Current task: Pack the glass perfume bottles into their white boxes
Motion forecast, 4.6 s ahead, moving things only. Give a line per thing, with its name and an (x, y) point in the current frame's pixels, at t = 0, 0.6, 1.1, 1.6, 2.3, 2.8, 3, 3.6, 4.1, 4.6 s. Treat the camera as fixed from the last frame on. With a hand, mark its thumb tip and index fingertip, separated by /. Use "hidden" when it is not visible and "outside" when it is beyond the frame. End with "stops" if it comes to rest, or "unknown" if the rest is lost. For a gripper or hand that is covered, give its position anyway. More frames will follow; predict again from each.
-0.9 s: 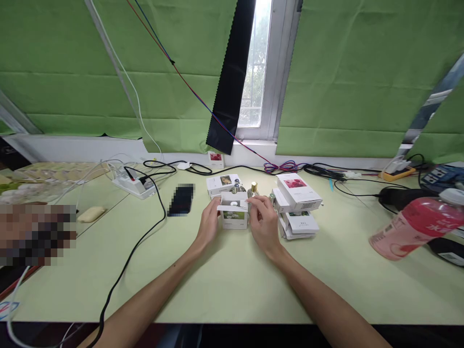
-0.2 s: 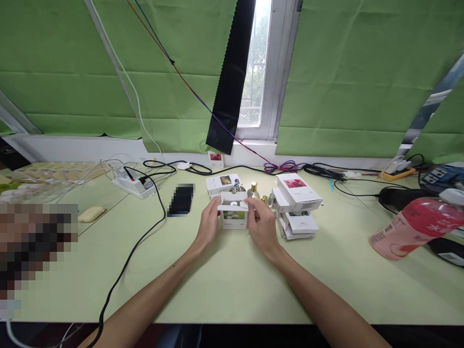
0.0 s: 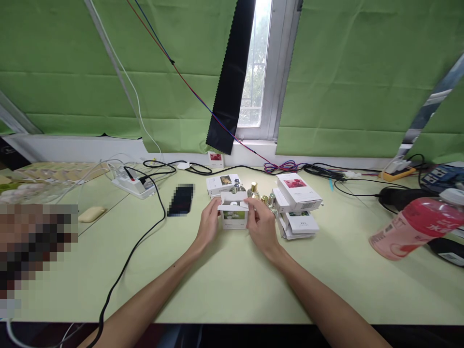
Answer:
right hand: (253, 206)/(242, 203) (252, 209)/(241, 203) (253, 212)/(239, 200) (252, 215)/(237, 200) (251, 214)/(235, 202) (252, 214)/(235, 201) (251, 214)/(235, 202) (247, 212)/(235, 205) stops

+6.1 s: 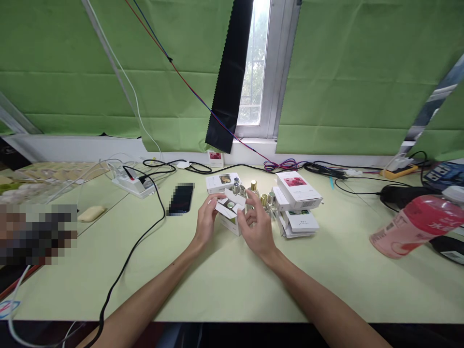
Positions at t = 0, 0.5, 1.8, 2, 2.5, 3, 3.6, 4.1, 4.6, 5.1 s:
right hand: (240, 211)/(243, 192) (241, 212)/(231, 203) (242, 212)/(234, 200) (244, 214)/(229, 205) (244, 212)/(232, 208) (253, 211)/(244, 211) (250, 212)/(238, 211) (246, 217)/(230, 213) (241, 219)/(227, 218) (242, 217)/(227, 213)

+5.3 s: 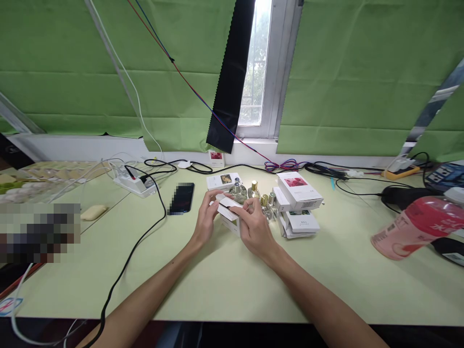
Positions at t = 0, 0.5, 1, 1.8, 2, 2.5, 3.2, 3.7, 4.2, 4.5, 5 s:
white perfume box with green picture: (230, 215) (230, 216) (231, 216) (231, 217) (231, 217) (232, 216) (230, 217) (231, 217) (232, 219) (232, 221) (232, 224)
left hand: (219, 200)/(223, 194) (220, 201)/(225, 201) (220, 200)/(227, 204) (221, 197)/(227, 204) (221, 196)/(229, 201) (225, 197)/(228, 201) (225, 201)/(227, 203) (228, 202)/(229, 202) (230, 204)/(230, 202) (230, 204)/(228, 200) (233, 206)/(234, 204)
right hand: (244, 216)/(229, 212) (245, 216)/(231, 210) (246, 215)/(232, 206) (247, 212)/(233, 206) (246, 213)/(231, 207) (245, 213)/(232, 208) (235, 218)/(229, 217) (235, 215)/(232, 205) (238, 217)/(238, 199) (241, 212)/(239, 201) (244, 201)/(238, 199)

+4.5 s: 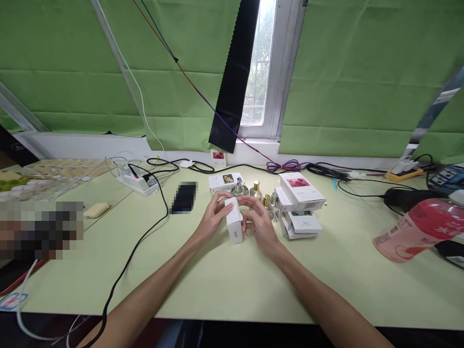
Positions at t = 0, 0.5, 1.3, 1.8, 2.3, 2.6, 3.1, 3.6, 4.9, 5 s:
left hand: (233, 204)/(231, 200) (235, 206)/(236, 203) (236, 208)/(236, 208) (240, 222)/(242, 208) (234, 210)/(238, 204) (232, 205)/(235, 201) (232, 203)/(235, 202) (230, 206)/(235, 201) (230, 209)/(236, 201) (231, 210)/(236, 202)
right hand: (243, 212)/(241, 200) (247, 201)/(241, 199) stops

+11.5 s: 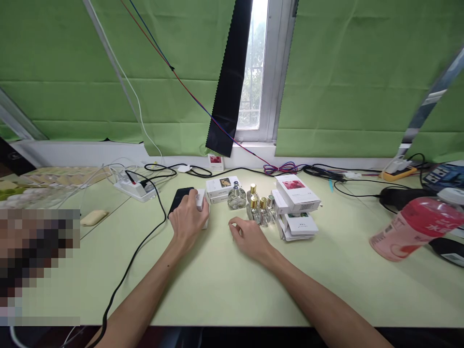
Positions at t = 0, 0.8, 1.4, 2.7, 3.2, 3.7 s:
white perfume box with green picture: (202, 207) (202, 201) (200, 200) (210, 196) stops
left hand: (204, 199)/(198, 195) (206, 202)/(198, 191) (208, 199)/(200, 187) (214, 197)/(209, 185) (214, 198)/(206, 183) (217, 203)/(213, 195)

